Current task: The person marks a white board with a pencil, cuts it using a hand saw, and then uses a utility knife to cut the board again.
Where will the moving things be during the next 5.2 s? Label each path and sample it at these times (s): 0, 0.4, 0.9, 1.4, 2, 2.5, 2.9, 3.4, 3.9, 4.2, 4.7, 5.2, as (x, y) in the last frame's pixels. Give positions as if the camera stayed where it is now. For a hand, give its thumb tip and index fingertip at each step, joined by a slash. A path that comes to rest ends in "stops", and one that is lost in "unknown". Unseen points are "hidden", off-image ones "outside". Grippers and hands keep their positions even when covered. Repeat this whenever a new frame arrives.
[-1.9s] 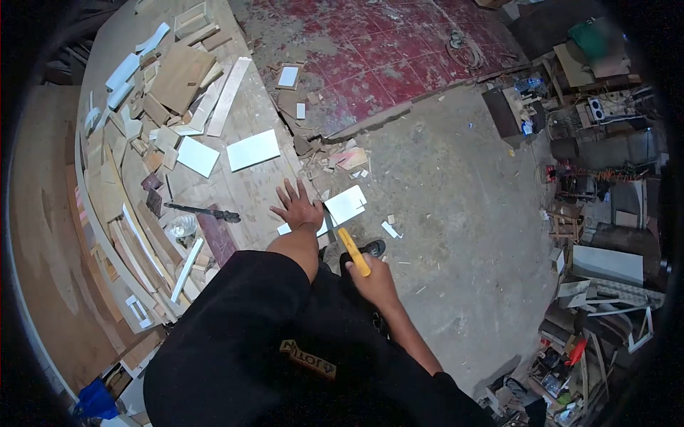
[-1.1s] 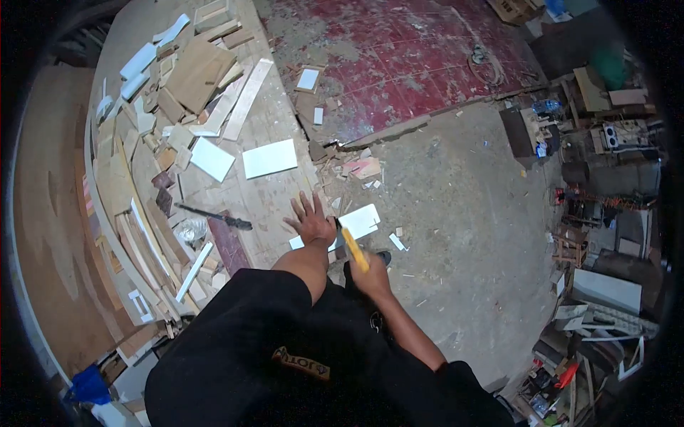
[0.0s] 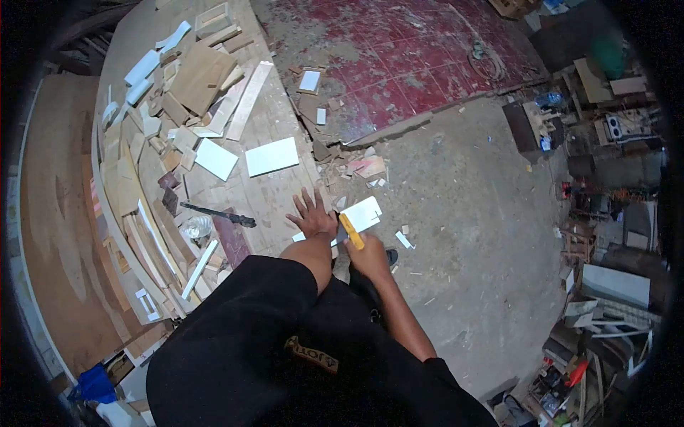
yellow-handled hand saw: (346, 224) (368, 263) (351, 236) (356, 226) (359, 252) (360, 251) (347, 225) (364, 249) (347, 218) (339, 195) (342, 197) (363, 222)
left hand: (332, 214)/(315, 188) (330, 213)/(314, 188) (333, 212)/(316, 187) (332, 212)/(316, 187) (332, 213)/(316, 188) (332, 215)/(314, 190) (332, 214)/(315, 189) (336, 215)/(315, 190) (334, 212)/(314, 189) (333, 210)/(315, 190) (348, 251)/(330, 225) (359, 233)/(340, 220)
right hand: (348, 242)/(354, 246) (375, 293)/(382, 299) (353, 261)/(361, 262) (366, 243)/(374, 245) (365, 280)/(371, 282) (363, 279)/(372, 284) (348, 240)/(354, 244) (368, 277)/(377, 284) (347, 234)/(359, 238) (324, 183)/(325, 190) (323, 184)/(326, 190) (376, 265)/(378, 254)

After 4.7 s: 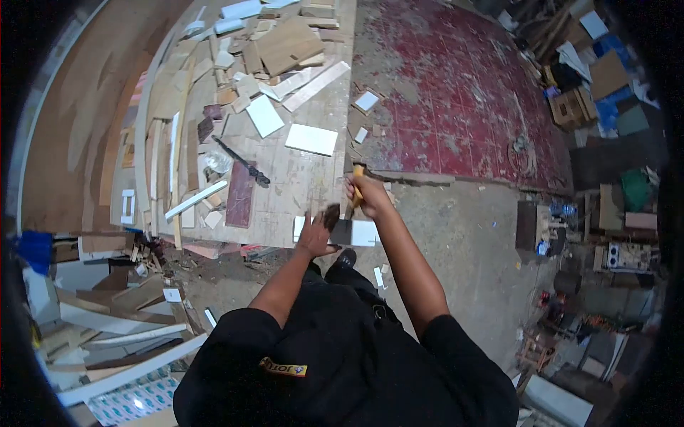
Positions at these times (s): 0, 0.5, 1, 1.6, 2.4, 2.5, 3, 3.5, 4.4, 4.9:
yellow-handled hand saw: (355, 199) (367, 221) (381, 170) (299, 138) stops
notched white board: (337, 232) (354, 219) (334, 236) (272, 250) (291, 240) (306, 238) (338, 225) stops
thin black-handled saw blade: (242, 161) (242, 161) (242, 161) (242, 161) (313, 180) (331, 192) (348, 223) (347, 225) (346, 229) (345, 231)
left hand: (337, 248)/(333, 218) (357, 232)/(345, 215) (336, 255)/(327, 231) (274, 268)/(263, 240) (291, 255)/(292, 230) (305, 253)/(310, 223) (335, 240)/(340, 210) (340, 238)/(340, 208) (343, 238)/(347, 203) (341, 238)/(345, 204)
right hand: (349, 176)/(349, 182) (366, 255)/(371, 247) (371, 239)/(378, 222) (290, 195)/(294, 182) (309, 207)/(317, 197) (332, 218)/(337, 211) (345, 251)/(352, 249) (345, 250)/(349, 247) (342, 242)/(345, 244) (339, 243)/(340, 246)

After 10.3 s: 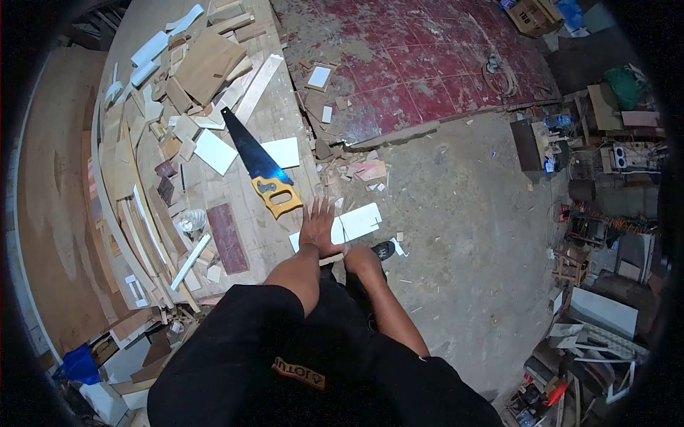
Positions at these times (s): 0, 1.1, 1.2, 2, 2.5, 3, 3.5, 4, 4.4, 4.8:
thin black-handled saw blade: (346, 237) (344, 234) (345, 233) (343, 232) (344, 233) (344, 232) (346, 235) (347, 240) (344, 228) (343, 223)
right hand: (348, 255)/(352, 255) (346, 250)/(348, 250) (346, 249)/(349, 249) (340, 251)/(347, 249) (347, 252)/(349, 250) (346, 252)/(351, 248) (348, 253)/(353, 250) (350, 259)/(356, 259) (352, 248)/(355, 246) (345, 241)/(348, 238)

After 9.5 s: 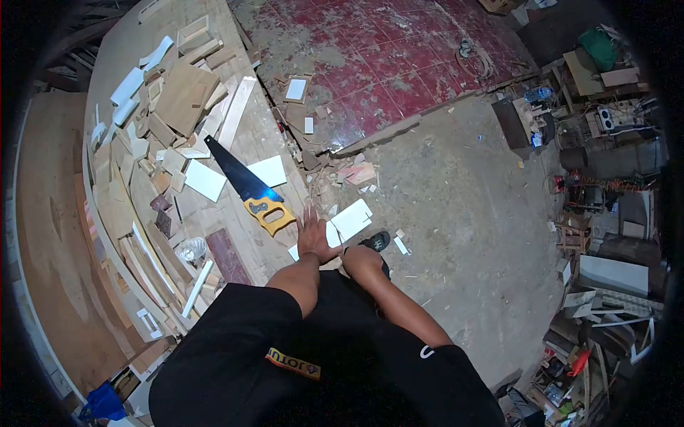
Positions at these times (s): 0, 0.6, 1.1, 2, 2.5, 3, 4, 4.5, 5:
notched white board: (332, 232) (333, 232) (331, 233) (330, 233) (330, 253) (330, 256) (331, 255) (331, 257) (329, 250)
thin black-handled saw blade: (341, 242) (340, 240) (339, 241) (335, 228) (340, 248) stops
left hand: (340, 243)/(321, 222) (341, 244)/(322, 223) (342, 242)/(321, 222) (323, 233)/(320, 221) (330, 270)/(332, 235) (331, 248)/(316, 221) (331, 245)/(313, 219) (330, 246)/(311, 220) (332, 262)/(324, 225)
right hand: (346, 257)/(348, 255) (344, 256)/(348, 256) (342, 254)/(347, 256) (334, 243)/(338, 241) (336, 268)/(340, 263) (337, 262)/(340, 262) (336, 265)/(340, 266) (337, 270)/(339, 268) (335, 264)/(339, 261)

